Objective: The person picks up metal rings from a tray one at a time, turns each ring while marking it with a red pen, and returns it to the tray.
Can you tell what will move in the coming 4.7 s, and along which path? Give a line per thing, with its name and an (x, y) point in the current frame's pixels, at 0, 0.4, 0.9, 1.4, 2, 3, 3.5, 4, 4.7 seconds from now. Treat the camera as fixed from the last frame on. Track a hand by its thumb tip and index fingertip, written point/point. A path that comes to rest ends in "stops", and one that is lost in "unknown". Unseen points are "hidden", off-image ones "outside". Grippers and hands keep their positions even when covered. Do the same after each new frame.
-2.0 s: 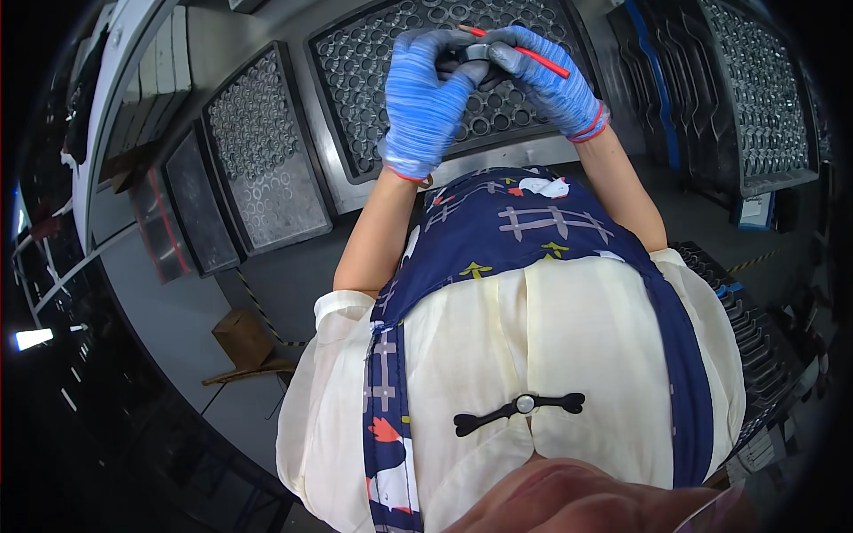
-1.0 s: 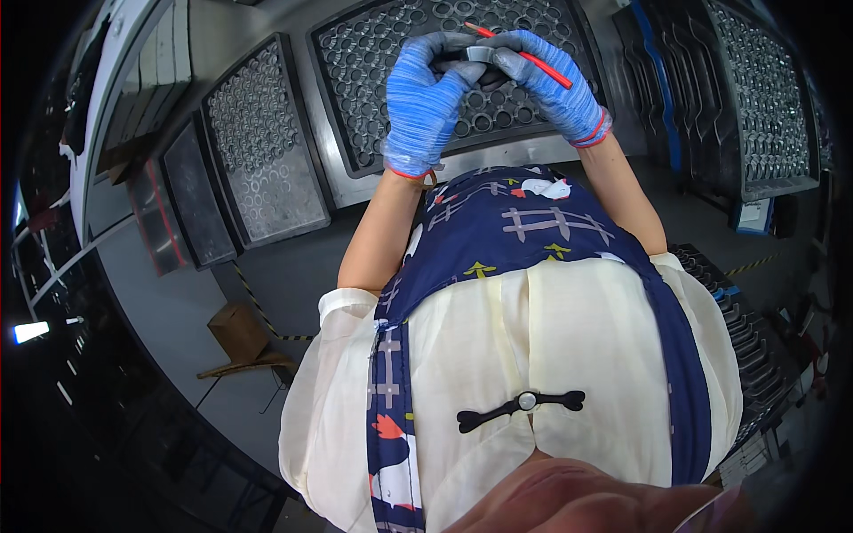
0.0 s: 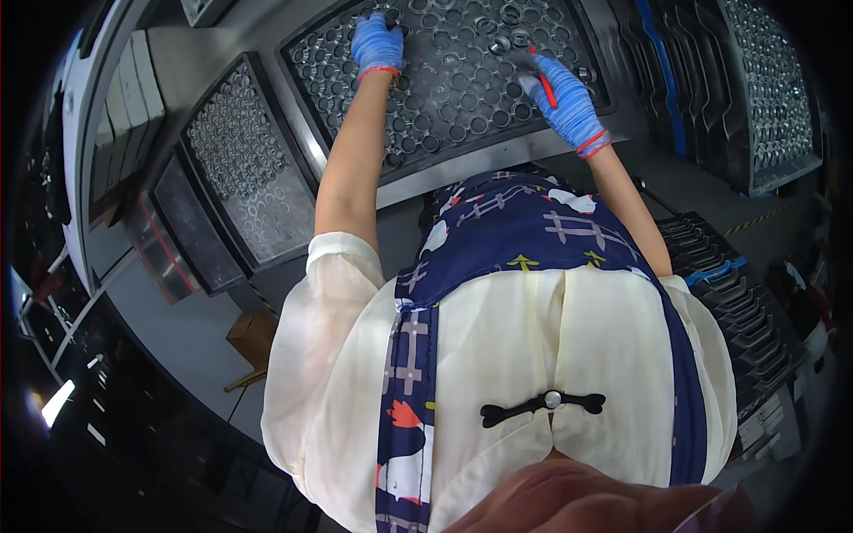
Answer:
red marking pencil: (544, 80) (527, 70) (516, 74) (529, 89) (530, 84) (539, 69) (530, 65) (520, 64) (531, 56)
silver metal ring: hidden (440, 90) (472, 82) (485, 100) (485, 88) (495, 72) (490, 69) (476, 60) (470, 59)
left hand: (399, 30)/(381, 20) (445, 106)/(439, 91) (466, 96)/(450, 78) (488, 110)/(478, 86) (488, 104)/(471, 75) (497, 87)/(483, 58) (491, 83)/(478, 53) (475, 71)/(467, 54) (473, 76)/(455, 52)
right hand: (521, 81)/(522, 58) (504, 71)/(502, 50) (490, 83)/(478, 74) (504, 95)/(484, 91) (509, 90)/(485, 79) (519, 77)/(497, 62) (509, 73)/(491, 59) (501, 76)/(485, 61) (506, 61)/(492, 44)

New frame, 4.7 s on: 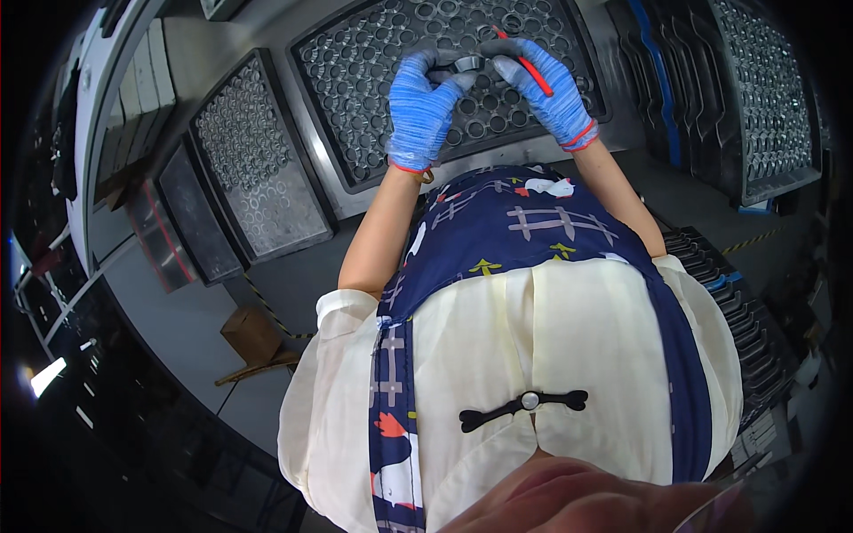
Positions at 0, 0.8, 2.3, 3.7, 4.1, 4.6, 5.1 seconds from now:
red marking pencil: (525, 63) (531, 61) (504, 88) (529, 86) stops
silver metal ring: (468, 64) (448, 57) hidden hidden hidden hidden hidden
silver metal ring: hidden hidden (468, 88) (491, 88) (491, 88) (488, 82) (415, 73)
left hand: (470, 80)/(454, 57) (437, 66)/(437, 51) (464, 101)/(449, 79) (488, 100)/(476, 74) (493, 102)/(481, 76) (487, 93)/(475, 71) (425, 81)/(414, 69)
right hand: (501, 67)/(490, 50) (508, 60)/(491, 49) (484, 89)/(473, 80) (506, 94)/(491, 80) (511, 92)/(494, 82) (511, 93)/(495, 78) (509, 88)/(505, 69)

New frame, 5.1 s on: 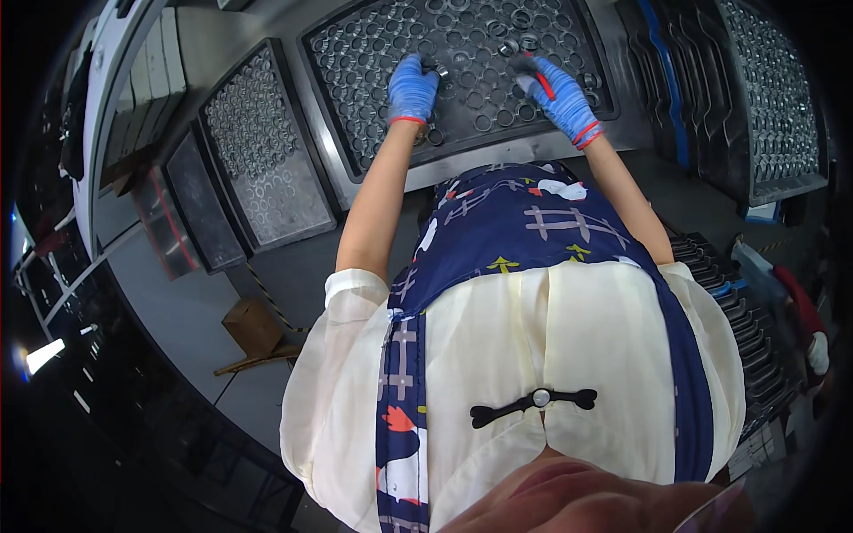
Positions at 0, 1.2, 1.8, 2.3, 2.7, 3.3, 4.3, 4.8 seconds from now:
red marking pencil: (541, 77) (533, 80) (546, 81) (552, 80) (554, 81) (563, 84) (534, 82) (553, 87)
silver metal ring: hidden (496, 80) (510, 81) (513, 77) (513, 78) (523, 80) (495, 69) (432, 74)
left hand: (437, 74)/(427, 61) (492, 93)/(482, 73) (507, 94)/(503, 67) (513, 94)/(505, 66) (514, 94)/(502, 65) (522, 94)/(512, 67) (490, 79)/(488, 64) (444, 86)/(429, 77)
right hand: (521, 82)/(518, 63) (511, 85)/(499, 74) (525, 86)/(508, 74) (532, 84)/(515, 72) (533, 86)/(516, 72) (541, 87)/(525, 72) (514, 91)/(504, 72) (536, 91)/(536, 69)

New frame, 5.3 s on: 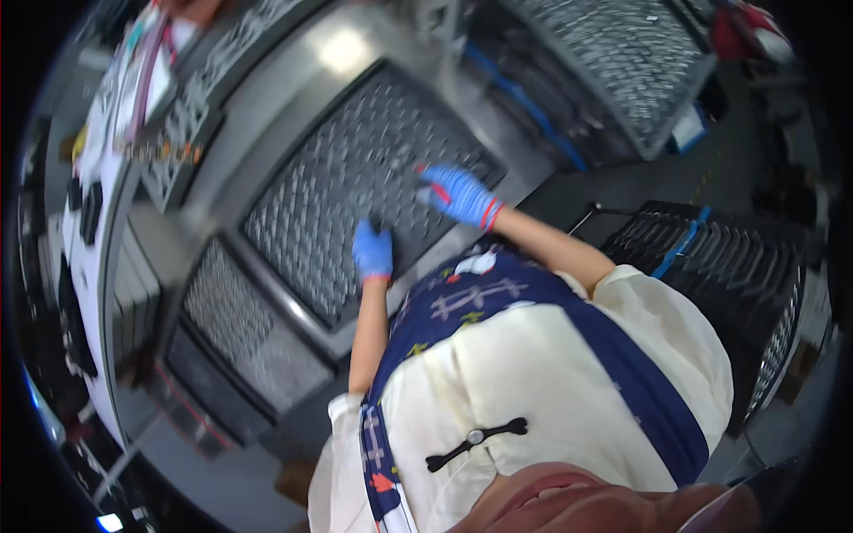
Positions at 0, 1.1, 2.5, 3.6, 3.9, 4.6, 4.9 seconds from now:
red marking pencil: (435, 185) (409, 208) (363, 272) (385, 192) (384, 208) (397, 227) (419, 234)
silver metal ring: hidden (382, 223) (336, 284) (361, 213) (358, 226) (370, 242) (362, 245)
left hand: (381, 231)/(366, 224) (384, 227)/(374, 217) (346, 295)/(327, 273) (368, 223)/(349, 207) (366, 236)/(344, 219) (378, 253)/(358, 235) (371, 257)/(354, 239)
right hand: (415, 199)/(415, 179) (386, 219)/(384, 208) (344, 286)/(338, 275) (370, 213)/(361, 208) (369, 227)/(357, 217) (384, 240)/(369, 234) (402, 239)/(379, 226)

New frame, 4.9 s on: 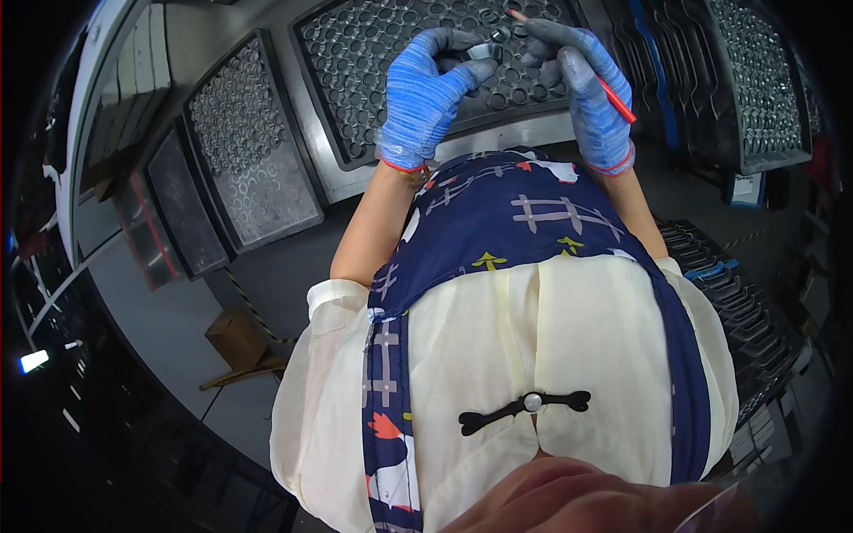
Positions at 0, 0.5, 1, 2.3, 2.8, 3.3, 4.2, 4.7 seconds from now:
red marking pencil: (581, 64) (560, 89) (565, 89) (474, 65) (447, 59) (505, 55) (528, 60) (532, 57)
silver metal ring: (485, 52) (490, 55) (493, 57) (226, 199) (229, 181) hidden hidden hidden
left hand: (491, 67)/(476, 44) (494, 71)/(480, 43) (499, 71)/(483, 45) (240, 179)/(236, 180) (237, 179)/(230, 176) (248, 163)/(244, 161) (487, 59)/(484, 41) (489, 71)/(479, 49)
right hand: (564, 56)/(537, 34) (518, 83)/(516, 61) (524, 83)/(520, 62) (455, 69)/(449, 53) (429, 64)/(420, 47) (484, 53)/(479, 35) (510, 59)/(502, 50) (507, 51)/(487, 54)

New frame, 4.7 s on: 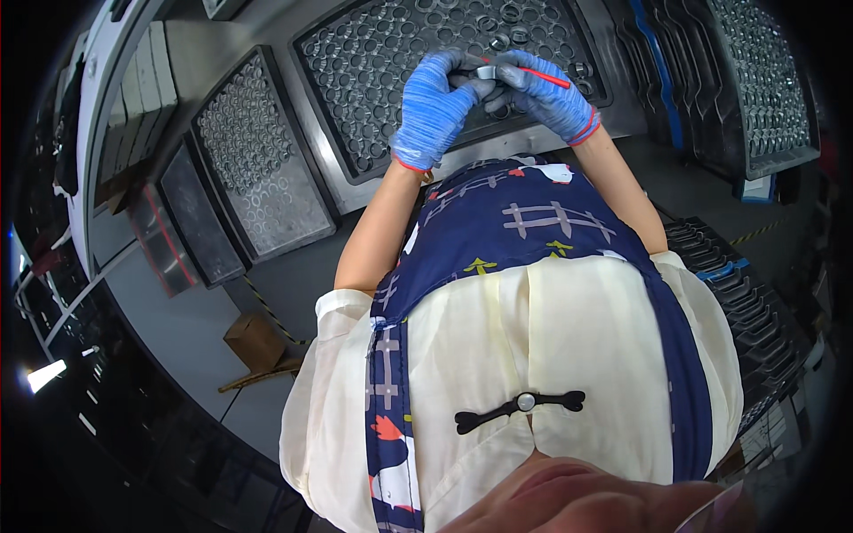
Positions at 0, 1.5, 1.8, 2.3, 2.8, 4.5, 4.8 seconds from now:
red marking pencil: (529, 71) (539, 78) (546, 75) (544, 78) (537, 78) (528, 67) (536, 74)
right hand: (503, 67)/(484, 69) (515, 85)/(501, 68) (519, 81)/(505, 67) (520, 82)/(504, 68) (514, 83)/(500, 65) (506, 67)/(492, 63) (511, 74)/(497, 71)

